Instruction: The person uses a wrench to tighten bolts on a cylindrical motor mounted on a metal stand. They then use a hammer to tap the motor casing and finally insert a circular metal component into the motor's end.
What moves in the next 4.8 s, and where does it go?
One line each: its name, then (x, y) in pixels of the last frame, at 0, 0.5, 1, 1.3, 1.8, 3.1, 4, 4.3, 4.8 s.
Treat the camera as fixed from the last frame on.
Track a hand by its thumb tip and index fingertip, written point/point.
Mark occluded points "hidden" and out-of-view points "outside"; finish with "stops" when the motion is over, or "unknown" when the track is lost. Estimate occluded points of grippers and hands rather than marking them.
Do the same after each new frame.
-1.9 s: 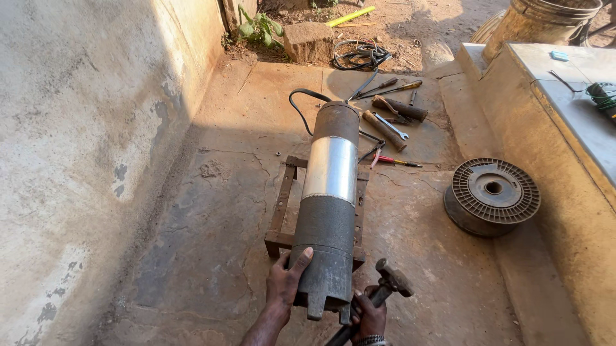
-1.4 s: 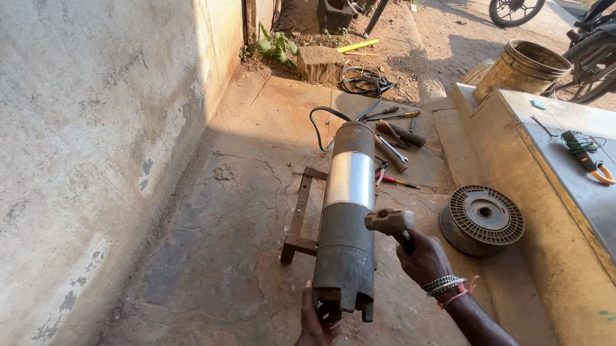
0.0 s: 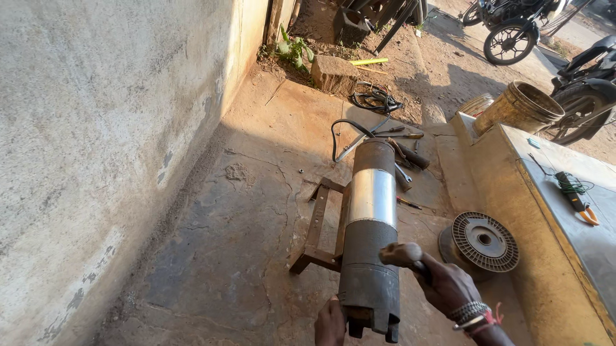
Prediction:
small sledge hammer: (409, 259) (407, 284) (377, 312) (338, 330) outside outside outside outside (390, 332)
grey pronged motor end cap: (370, 298) (358, 290) (354, 295) (351, 295) (357, 294) (352, 293) (350, 298) (353, 296) (346, 289)
left hand: (335, 291)/(338, 299) (372, 280)/(327, 272) (361, 269)/(331, 268) (360, 269)/(333, 272) (363, 266)/(324, 260) (352, 270)/(342, 277) (348, 271)/(342, 277) (344, 277)/(337, 285) (336, 274)/(332, 282)
right hand: (411, 274)/(414, 269) (403, 296)/(412, 291) (373, 316)/(379, 319) (336, 323)/(336, 324) (329, 313)/(323, 319) outside outside outside outside

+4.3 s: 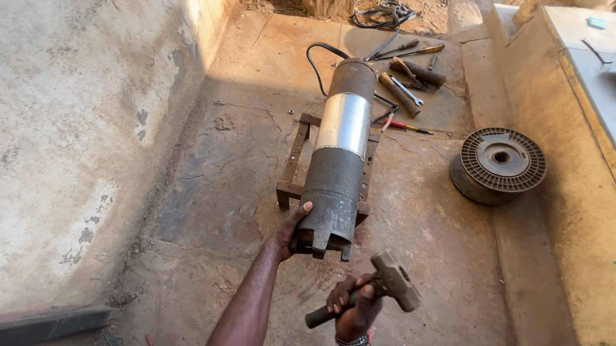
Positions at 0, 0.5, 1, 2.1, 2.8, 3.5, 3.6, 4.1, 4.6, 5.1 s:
small sledge hammer: (377, 288) (370, 259) (386, 274) (365, 251) (383, 250) (405, 279) (358, 251) (403, 264) (387, 263) (374, 255)
left hand: (306, 204)/(316, 215) (299, 203)/(312, 213) (297, 203)/(313, 210) (297, 205)/(313, 212) (292, 202)/(314, 209) (290, 206)/(313, 209) (290, 207)/(313, 209) (285, 204)/(312, 209) (299, 209)/(287, 211) (314, 236)/(290, 210)
right hand: (361, 274)/(352, 272) (350, 269)/(337, 280) (353, 273)/(341, 277) (343, 270)/(338, 275) (344, 271)/(335, 276) (348, 277)/(339, 277) (341, 276)/(334, 284) (343, 272)/(335, 272) (362, 273)/(365, 276) (331, 218)/(305, 217)

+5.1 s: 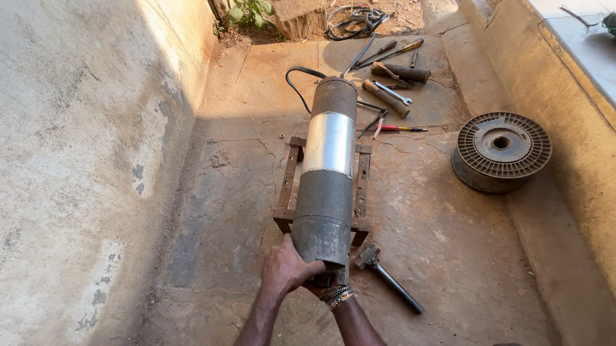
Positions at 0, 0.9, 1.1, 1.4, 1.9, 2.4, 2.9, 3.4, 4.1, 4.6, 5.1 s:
grey pronged motor end cap: (320, 248) (320, 247) (322, 247) (324, 246) (328, 260) (324, 244) (323, 255) (317, 249) (328, 251) (322, 255) (322, 255)
left hand: (318, 262)/(291, 238) (330, 248)/(286, 231) (296, 229)/(287, 236) (328, 245)/(285, 222) (308, 246)/(270, 232) (302, 237)/(262, 223) (286, 237)/(260, 234) (284, 230)/(246, 230) (333, 240)/(277, 216) (319, 236)/(272, 217) (305, 233)/(264, 219)
right hand: (336, 238)/(310, 240) (340, 227)/(332, 227) (329, 251)/(358, 232) (352, 230)/(331, 226) (356, 244)/(339, 237) (352, 235)/(358, 224) (358, 238)/(365, 226) (352, 243)/(369, 225) (355, 236)/(341, 226) (355, 234)/(330, 231) (358, 238)/(360, 231)

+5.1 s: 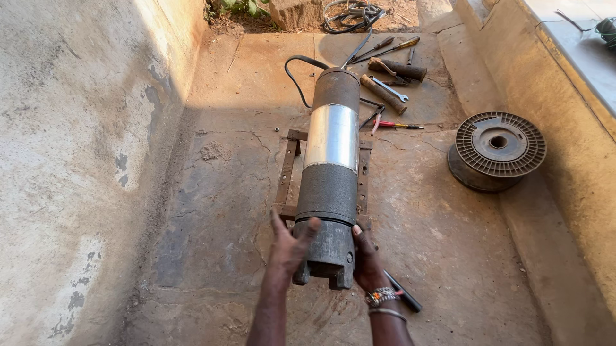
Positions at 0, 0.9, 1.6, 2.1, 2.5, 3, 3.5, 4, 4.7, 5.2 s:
small sledge hammer: (398, 288) (398, 288) (398, 288) (398, 288) (398, 288) (398, 288) (398, 288) (398, 288) (398, 288) (380, 267)
grey pronged motor end cap: (324, 252) (318, 254) (323, 256) (320, 257) (324, 254) (326, 248) (328, 258) (318, 294) (327, 270) (328, 269)
segmented shiny thrust bearing: hidden hidden hidden hidden hidden hidden hidden (319, 275) (326, 265) (331, 265)
left hand: (310, 230)/(263, 215) (286, 238)/(263, 230) (320, 239)/(288, 226) (314, 244)/(297, 223) (338, 247)/(286, 214) (349, 250)/(288, 212) (362, 261)/(298, 212) (302, 282)/(298, 244) (297, 242)/(309, 241) (333, 276)/(325, 267)
right hand: (362, 234)/(361, 227) (351, 248)/(350, 245) (345, 246)/(347, 239) (347, 241)/(355, 235) (354, 232)/(345, 230) (360, 232)/(330, 226) (361, 237)/(337, 229) (313, 280)/(364, 239) (351, 261)/(360, 245) (379, 278)/(386, 262)

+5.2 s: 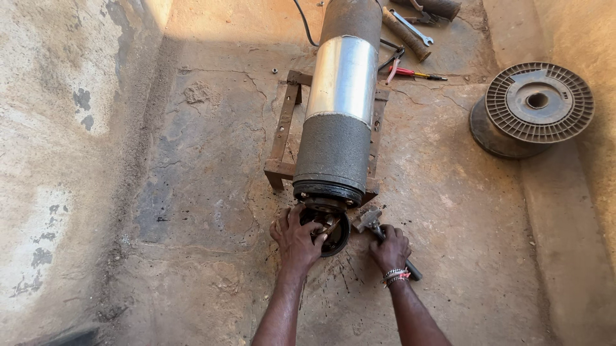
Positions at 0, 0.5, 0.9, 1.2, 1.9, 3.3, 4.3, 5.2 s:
small sledge hammer: (383, 238) (485, 264) (522, 276) stops
round metal thrust disc: (325, 205) (325, 205) (325, 205) (325, 205) (325, 205) (332, 216) (340, 223) (340, 220)
left hand: (328, 240)/(320, 230) (321, 234)/(319, 225) (313, 235)/(316, 228) (317, 242)/(323, 236) (341, 226)/(331, 221) (334, 222)/(315, 207) (324, 228)/(326, 218) (330, 230)/(327, 215)
right hand: (375, 242)/(384, 226) (458, 254)/(476, 246) (413, 225)/(420, 217) (401, 222)/(407, 215) (387, 226)/(389, 219) (331, 226)/(354, 217) (348, 230)/(351, 226) (342, 232)/(344, 221)

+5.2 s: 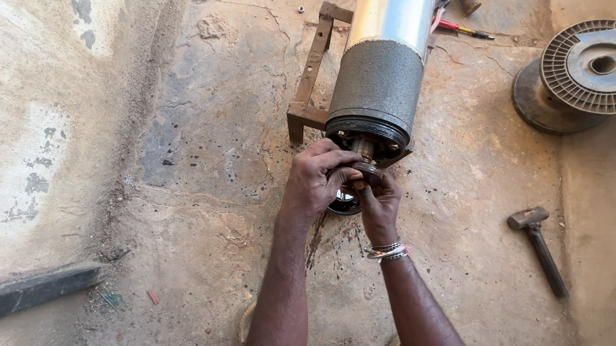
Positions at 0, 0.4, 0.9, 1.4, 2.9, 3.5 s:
left hand: (351, 175)/(349, 160) (343, 167)/(346, 158) (334, 166)/(339, 154) (338, 164)/(346, 153) (424, 11)/outside (334, 62)/(323, 27)
right hand: (361, 181)/(364, 171) (369, 176)/(377, 171) (369, 177)/(376, 171) (370, 183)/(377, 178) (438, 56)/(446, 51) (429, 33)/(428, 24)

